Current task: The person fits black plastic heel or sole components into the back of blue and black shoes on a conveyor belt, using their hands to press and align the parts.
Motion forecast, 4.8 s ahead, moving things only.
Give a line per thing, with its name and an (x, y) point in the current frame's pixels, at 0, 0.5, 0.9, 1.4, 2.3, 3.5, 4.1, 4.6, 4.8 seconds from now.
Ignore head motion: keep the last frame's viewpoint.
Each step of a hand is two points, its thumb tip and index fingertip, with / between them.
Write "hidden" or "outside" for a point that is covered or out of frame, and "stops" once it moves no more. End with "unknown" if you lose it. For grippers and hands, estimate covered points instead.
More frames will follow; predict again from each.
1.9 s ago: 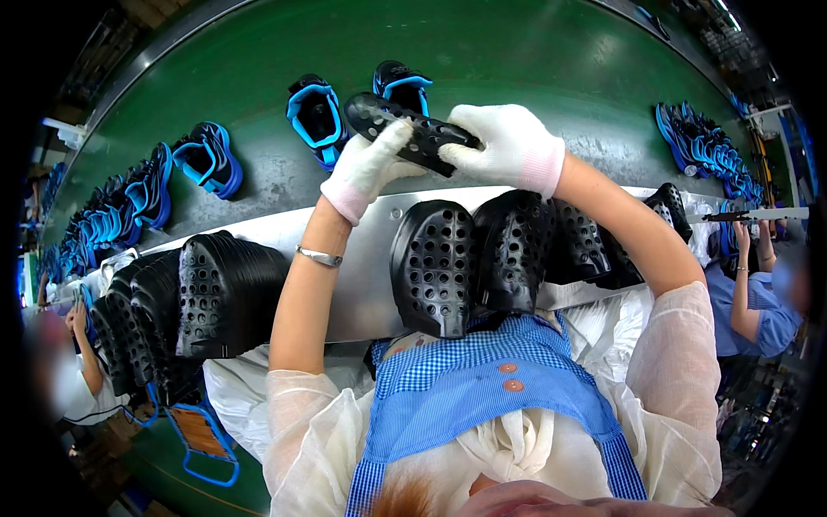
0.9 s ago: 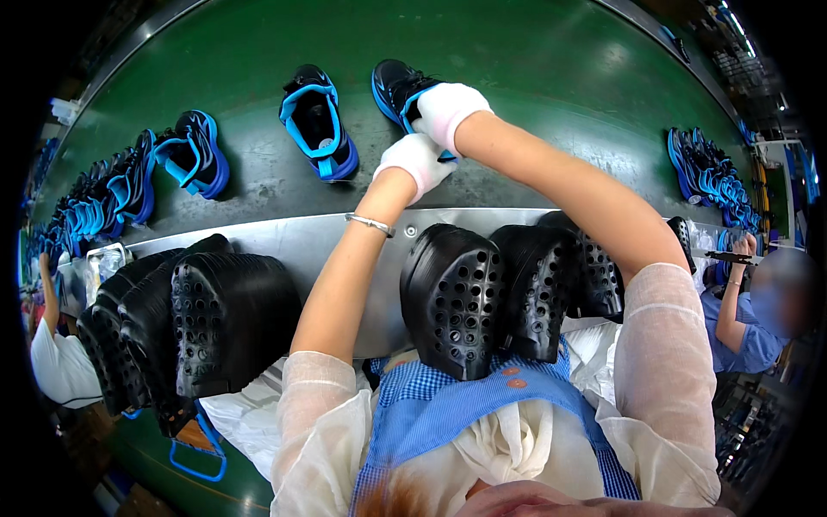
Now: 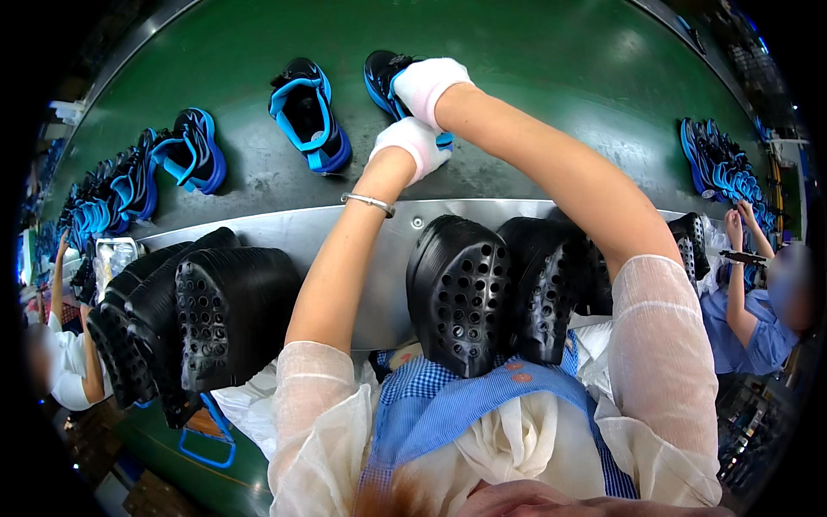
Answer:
black and blue sneaker: (402, 98) (417, 101) (423, 113) (410, 115) (350, 86) stops
left hand: (445, 151)/(433, 145) (431, 169)/(427, 166) (434, 184)/(423, 182) (419, 184)/(413, 183) (373, 217)/(371, 193) (409, 211)/(408, 198) (396, 219)/(399, 202) (401, 216)/(404, 197) (411, 196)/(408, 177)
right hand: (422, 106)/(419, 100) (586, 195)/(588, 185) (658, 276)/(657, 267) (655, 288)/(654, 279) (653, 330)/(649, 322) (545, 301)/(542, 297) (528, 313)/(527, 300) (528, 310)/(528, 292) (532, 308)/(533, 289)

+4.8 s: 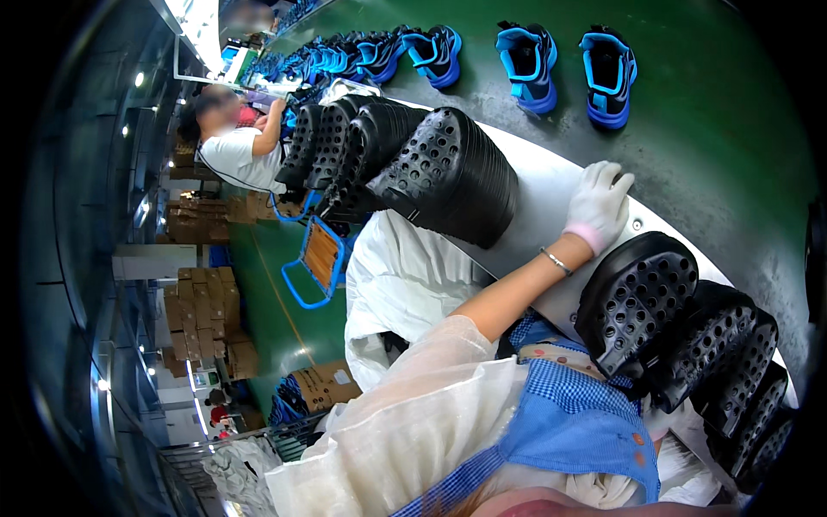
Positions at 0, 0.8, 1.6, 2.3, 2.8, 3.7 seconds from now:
left hand: (625, 198)/(630, 180) (643, 181)/(638, 160) (640, 178)/(633, 157) stops

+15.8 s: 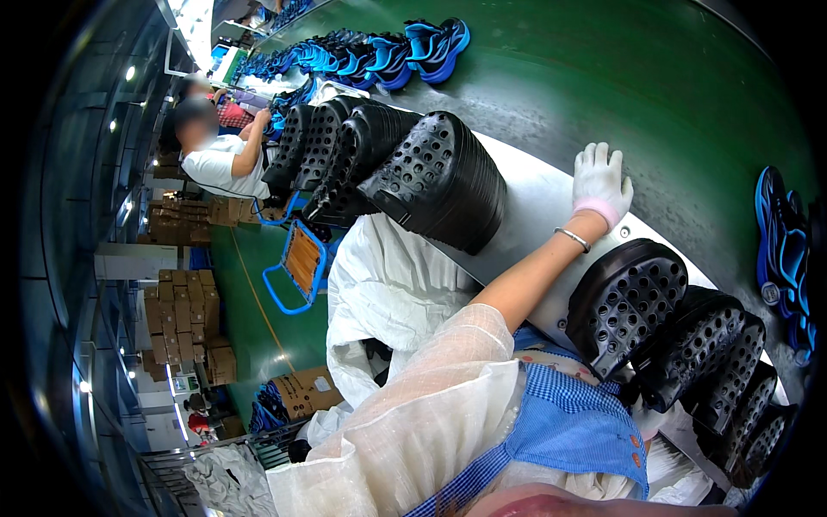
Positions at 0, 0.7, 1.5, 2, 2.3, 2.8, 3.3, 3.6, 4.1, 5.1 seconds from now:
black and blue sneaker with round tag: (771, 233) (771, 233) (771, 233) (761, 204) (724, 174) (709, 195) (701, 183) (690, 178) (695, 174) (703, 143)
black and blue sneaker: hidden (786, 246) (786, 246) (778, 243) (744, 214) (733, 195) stops
left hand: (626, 180)/(617, 155) (617, 177)/(609, 154) (707, 193)/(710, 173) (770, 282)/(772, 262) (736, 247)/(737, 226) (720, 160)/(729, 143) (717, 125)/(708, 130) (708, 117)/(697, 126) (700, 138)/(698, 117) (661, 103)/(675, 124)

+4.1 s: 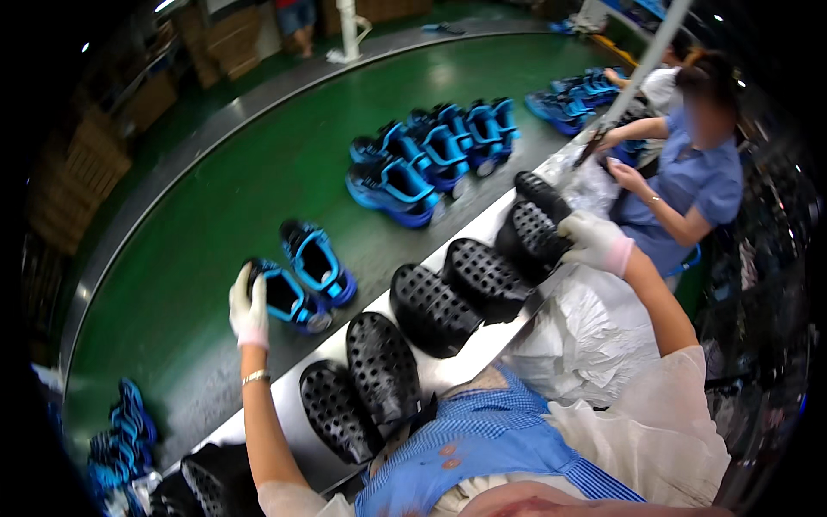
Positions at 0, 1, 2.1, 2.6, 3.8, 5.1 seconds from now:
black and blue sneaker with round tag: (284, 295) (239, 309) (261, 302) (262, 301) (276, 301) (238, 312)
black perforated plastic shoe insert: (544, 199) (260, 339) hidden hidden hidden hidden
left hand: (257, 279)/(247, 267) (205, 332)/(224, 322) (312, 319)/(304, 319) (322, 315)/(310, 317) (332, 338)/(324, 339) (261, 342)/(243, 345)
right hand: (568, 258)/(566, 234) (276, 351)/(285, 322) (286, 304)/(285, 300) (286, 298)/(287, 295) (574, 187)/(573, 179) (576, 202)/(581, 184)

